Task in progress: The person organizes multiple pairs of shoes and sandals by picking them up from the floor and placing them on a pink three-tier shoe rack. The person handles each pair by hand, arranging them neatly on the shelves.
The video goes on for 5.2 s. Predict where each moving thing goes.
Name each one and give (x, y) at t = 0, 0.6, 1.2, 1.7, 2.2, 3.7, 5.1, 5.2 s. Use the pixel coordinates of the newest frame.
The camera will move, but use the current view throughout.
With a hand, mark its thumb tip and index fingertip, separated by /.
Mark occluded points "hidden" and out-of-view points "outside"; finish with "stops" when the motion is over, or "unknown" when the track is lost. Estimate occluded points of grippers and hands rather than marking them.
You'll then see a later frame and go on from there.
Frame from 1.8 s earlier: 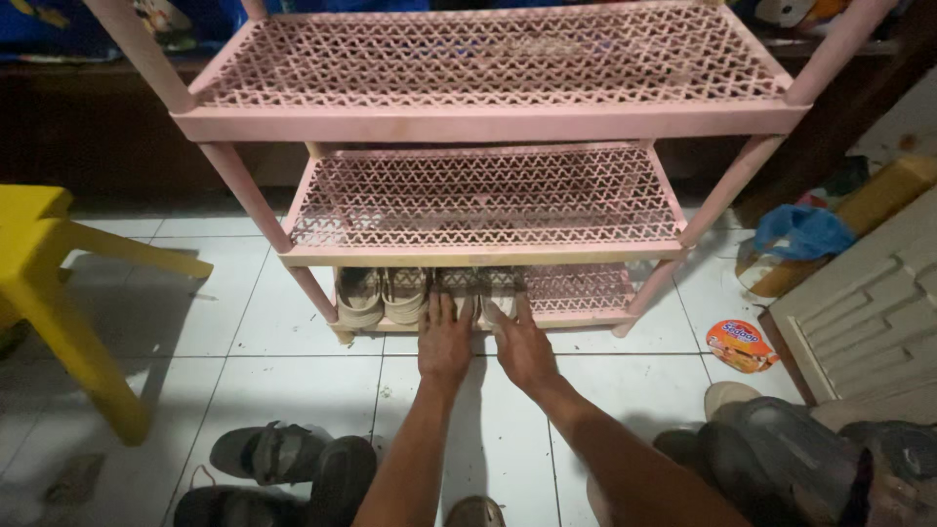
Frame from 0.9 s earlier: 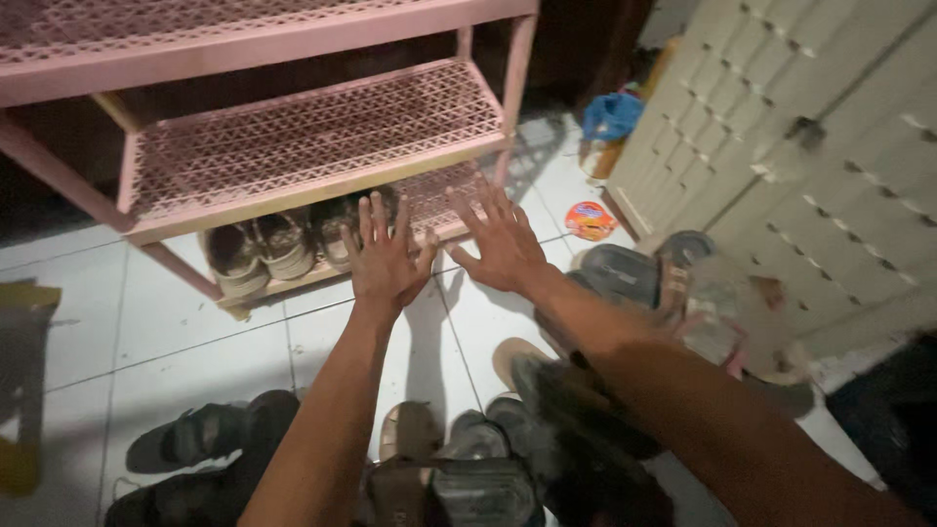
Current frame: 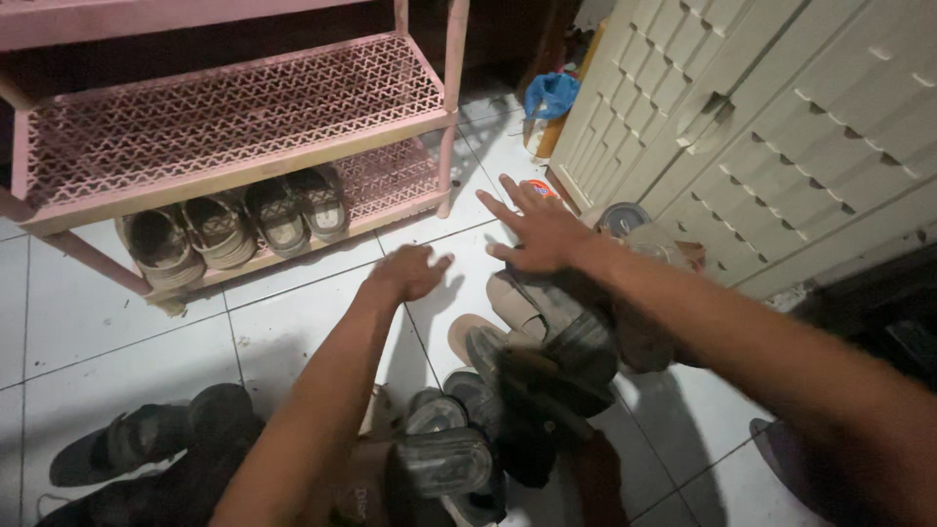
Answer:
tan-strap slide sandal: (515, 372) (513, 371) (474, 368) (451, 368) (435, 345) (345, 346) (351, 308) (361, 288)
tan-strap slide sandal: (556, 376) (556, 376) (525, 354) (482, 345) (493, 353) (379, 303) (384, 271) (396, 254)
left hand: (451, 258)/(430, 254) (506, 345)/(473, 340) (481, 354)/(479, 343) (454, 353)/(456, 348) (440, 345)/(438, 305) (321, 326)/(288, 332) (349, 331)/(330, 332) (359, 310)/(341, 311)
right hand: (491, 252)/(479, 193) (517, 293)/(513, 270) (499, 348)/(481, 332) (516, 368)/(475, 353) (546, 394)/(525, 371) (400, 337)/(424, 302) (403, 327)/(427, 299) (407, 313)/(431, 285)

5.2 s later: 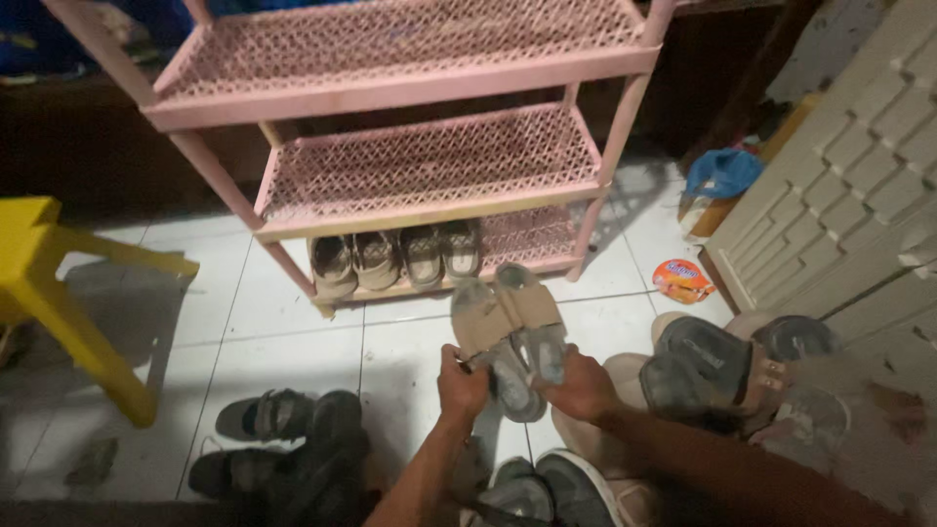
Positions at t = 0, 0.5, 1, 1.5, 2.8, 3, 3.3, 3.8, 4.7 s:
tan-strap slide sandal: (493, 347) (512, 254) (509, 251) (503, 239) (507, 230) (510, 236) stops
tan-strap slide sandal: (533, 319) (560, 243) (550, 231) (548, 226) (554, 239) stops
left hand: (483, 364)/(466, 359) (503, 261)/(488, 253) (502, 235)/(490, 233) (528, 242)/(505, 227) (514, 254)/(504, 236) (504, 257)/(504, 239) (512, 265)/(495, 239) (473, 276)/(440, 229) (489, 348)/(464, 312)
right hand: (531, 383)/(561, 358) (550, 280)/(578, 265) (537, 247)/(563, 240) (546, 241)/(557, 225) (583, 198)/(592, 199) (589, 205)/(598, 203) (568, 254)/(595, 234) (501, 283)/(518, 217) (510, 344)/(520, 281)

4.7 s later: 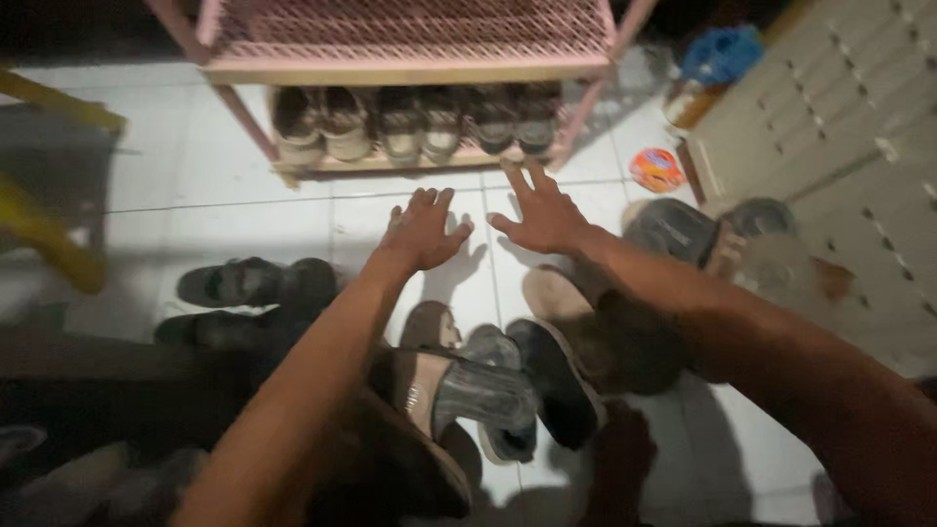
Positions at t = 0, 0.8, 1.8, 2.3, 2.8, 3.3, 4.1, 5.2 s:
grey slide sandal: hidden (667, 340) (641, 328) (461, 247) (473, 267) (449, 278) (449, 278) (359, 282)
brown-strap black sandal: (761, 222) (761, 222) (761, 222) (780, 259) hidden hidden hidden hidden
beige flip-flop with pink strap: (773, 271) (773, 271) (756, 353) (775, 339) (775, 339) hidden hidden hidden
left hand: (470, 227)/(445, 190) (669, 283)/(656, 240) (630, 279)/(615, 256) (417, 229)/(406, 249) (445, 277)/(413, 290) (363, 214)/(339, 221) (276, 311)/(248, 303) (318, 324)/(291, 291)
right hand: (493, 223)/(509, 159) (749, 276)/(767, 207) (736, 341)/(743, 277) (805, 248)/(827, 230) (686, 212)/(700, 177) (432, 242)/(423, 191) (377, 172)/(377, 164) (387, 271)/(375, 224)

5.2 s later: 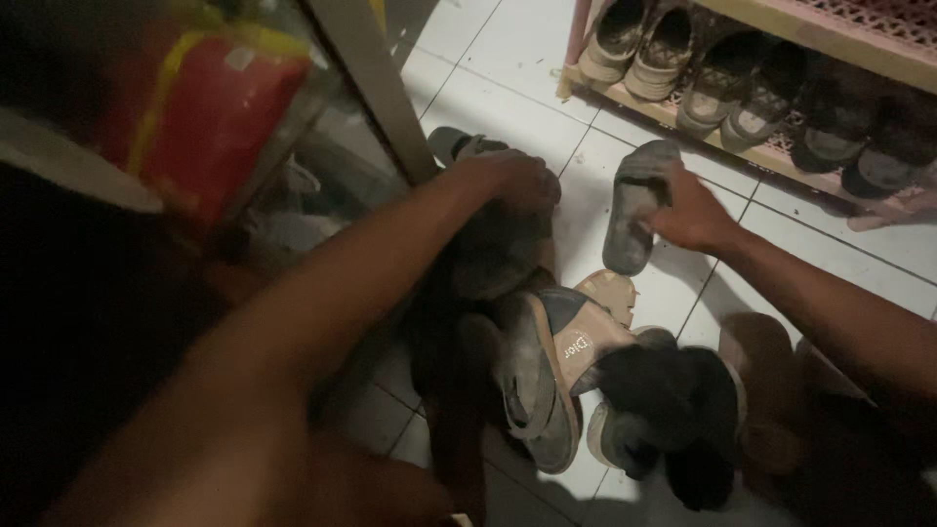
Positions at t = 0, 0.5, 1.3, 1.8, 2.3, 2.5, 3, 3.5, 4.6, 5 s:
black chunky sandal: (501, 242) (501, 242) (498, 230) (599, 217) (713, 240) (759, 204) outside outside outside outside
black chunky sandal: hidden hidden hidden (506, 241) (471, 223) (523, 210) (660, 62) (592, 125) outside outside
left hand: (555, 219)/(543, 178) (554, 103)/(524, 55) (450, 317)/(436, 310) (458, 319)/(432, 316) (506, 245)/(467, 255) (566, 140)/(530, 179) outside/(628, 19) (577, 68)/(559, 81) outside outside
right hand: (633, 213)/(650, 164) (654, 146)/(695, 81) (510, 235)/(500, 191) (566, 233)/(591, 206) (690, 234)/(717, 235) (726, 155)/(750, 167) outside outside (670, 95)/(664, 82) (735, 33)/(735, 44)

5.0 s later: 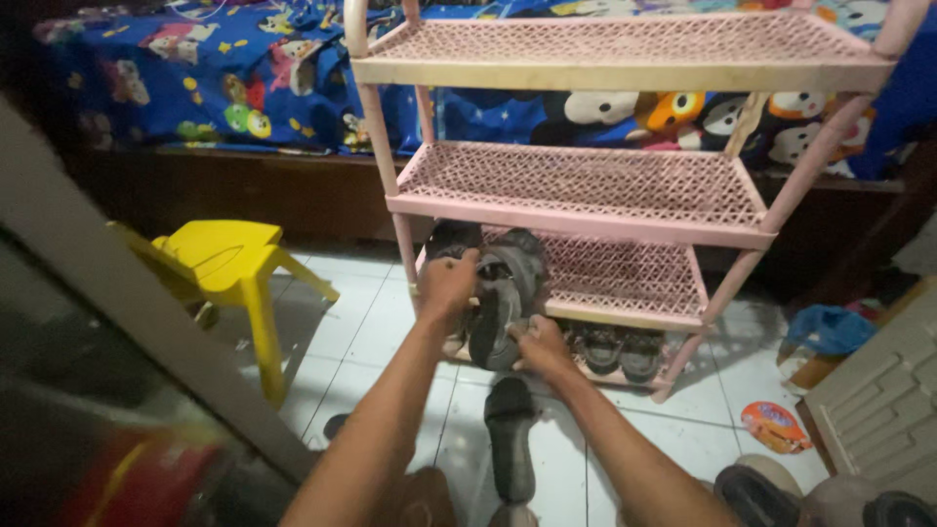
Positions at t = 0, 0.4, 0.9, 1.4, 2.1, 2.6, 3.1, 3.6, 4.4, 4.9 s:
black chunky sandal: (505, 297) (497, 271) (492, 271) (502, 272) stops
brown-strap black sandal: (758, 498) (758, 498) (758, 498) (758, 498) (758, 498) (758, 498) (758, 498) (758, 498) outside outside
left hand: (476, 253)/(475, 281) (468, 255)/(454, 251) (475, 275)/(456, 261) (483, 282)/(459, 263) (496, 317)/(470, 280) (511, 375)/(499, 337) outside (661, 484)/(635, 461) outside/(813, 498) outside
right hand: (509, 327)/(514, 329) (505, 271)/(507, 285) (500, 273)/(502, 294) (497, 278)/(518, 284) (523, 311)/(549, 253) (548, 376)/(563, 314) (689, 500)/(680, 451) (852, 488)/(852, 441) outside outside

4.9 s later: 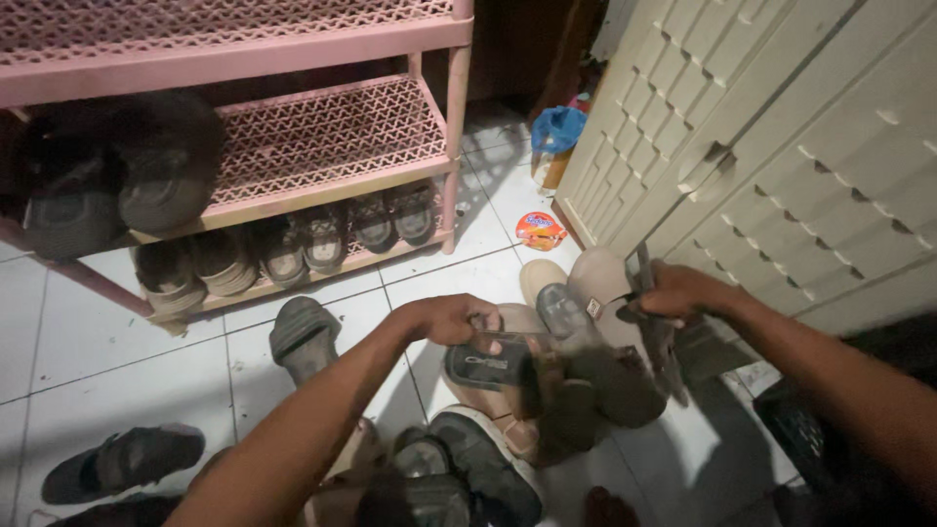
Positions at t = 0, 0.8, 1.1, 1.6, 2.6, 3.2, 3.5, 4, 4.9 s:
brown-strap black sandal: (505, 369) (315, 351) (211, 287) (142, 249) (247, 167) (231, 153) (244, 147) (235, 149) (225, 150)
brown-strap black sandal: (654, 322) (446, 252) (320, 243) (224, 171) (279, 156) (290, 150) (293, 141) (298, 135) (250, 114)
left hand: (497, 354)/(493, 343) (259, 348)/(266, 351) (147, 321)/(163, 318) (82, 288)/(113, 279) (227, 180)/(227, 202) (297, 214)/(242, 164) (286, 211)/(276, 161) (278, 195)/(270, 150) (288, 207)/(253, 168)
right hand: (630, 311)/(648, 290) (492, 271)/(428, 234) (429, 266)/(322, 226) (346, 206)/(242, 196) (332, 186)/(323, 123) (345, 237)/(330, 155) (337, 229)/(330, 150) (338, 206)/(338, 159) (300, 171)/(281, 125)

